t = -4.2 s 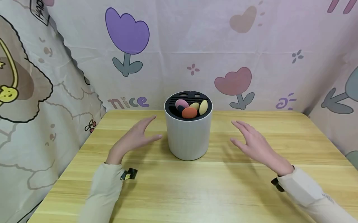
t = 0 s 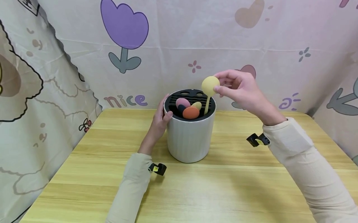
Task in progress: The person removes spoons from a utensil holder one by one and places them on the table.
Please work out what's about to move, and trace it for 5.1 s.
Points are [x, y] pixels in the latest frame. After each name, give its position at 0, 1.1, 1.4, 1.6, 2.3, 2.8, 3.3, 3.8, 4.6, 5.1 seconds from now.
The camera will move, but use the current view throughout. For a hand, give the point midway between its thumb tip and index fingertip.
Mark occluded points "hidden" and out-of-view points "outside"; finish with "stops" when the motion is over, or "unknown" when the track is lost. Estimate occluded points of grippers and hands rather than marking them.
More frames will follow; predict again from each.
yellow plastic spoon: [210, 86] [220, 70] [227, 62] [229, 59] [237, 56] [231, 76] [230, 92] [228, 108] [223, 125] [222, 129]
right hand: [210, 84] [223, 65] [231, 56] [233, 55] [238, 57] [228, 76] [227, 92] [226, 108] [221, 125] [219, 130]

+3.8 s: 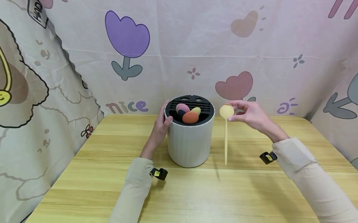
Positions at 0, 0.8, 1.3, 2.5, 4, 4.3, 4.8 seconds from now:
yellow plastic spoon: [227, 111] [222, 129] [221, 133] [220, 132] [216, 140] stops
right hand: [224, 112] [220, 129] [218, 134] [217, 132] [213, 141] [213, 141] [215, 138]

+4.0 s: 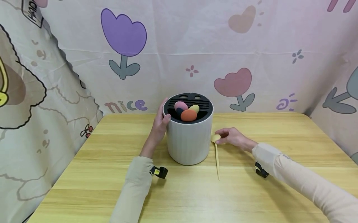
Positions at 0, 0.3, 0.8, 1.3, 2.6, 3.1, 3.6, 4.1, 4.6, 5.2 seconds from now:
right hand: [213, 138] [213, 138] [214, 136] [221, 119] [213, 124] [205, 114] [194, 110] [190, 112] [190, 118] [191, 114]

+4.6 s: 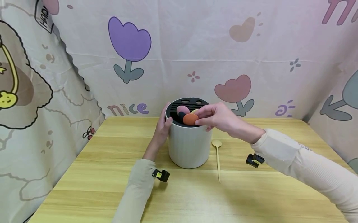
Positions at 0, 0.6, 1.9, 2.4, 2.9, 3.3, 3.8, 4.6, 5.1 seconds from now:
orange plastic spoon: [190, 119] [192, 116] [199, 78] [209, 68] [212, 89] [214, 107] [216, 118] [228, 136] [229, 138]
right hand: [192, 121] [193, 117] [200, 74] [206, 67] [210, 89] [211, 107] [214, 119] [226, 136] [228, 138]

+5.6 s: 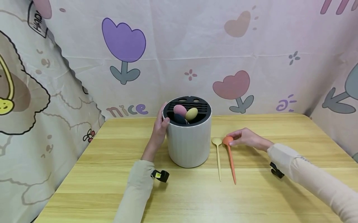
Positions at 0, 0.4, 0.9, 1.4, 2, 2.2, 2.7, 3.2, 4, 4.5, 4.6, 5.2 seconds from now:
right hand: [225, 141] [225, 141] [225, 140] [226, 140] [230, 130] [232, 126] [229, 127] [230, 127] [221, 116] [206, 108] [205, 107] [199, 105]

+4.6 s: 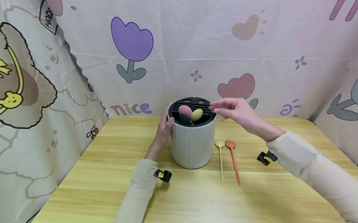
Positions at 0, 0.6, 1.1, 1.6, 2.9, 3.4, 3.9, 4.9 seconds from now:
yellow plastic spoon: [196, 115] [196, 115] [196, 115] [197, 115] [201, 99] [206, 93] [211, 87] [234, 64]
right hand: [210, 108] [205, 106] [198, 110] [198, 114] [203, 98] [204, 94] [211, 88] [236, 64]

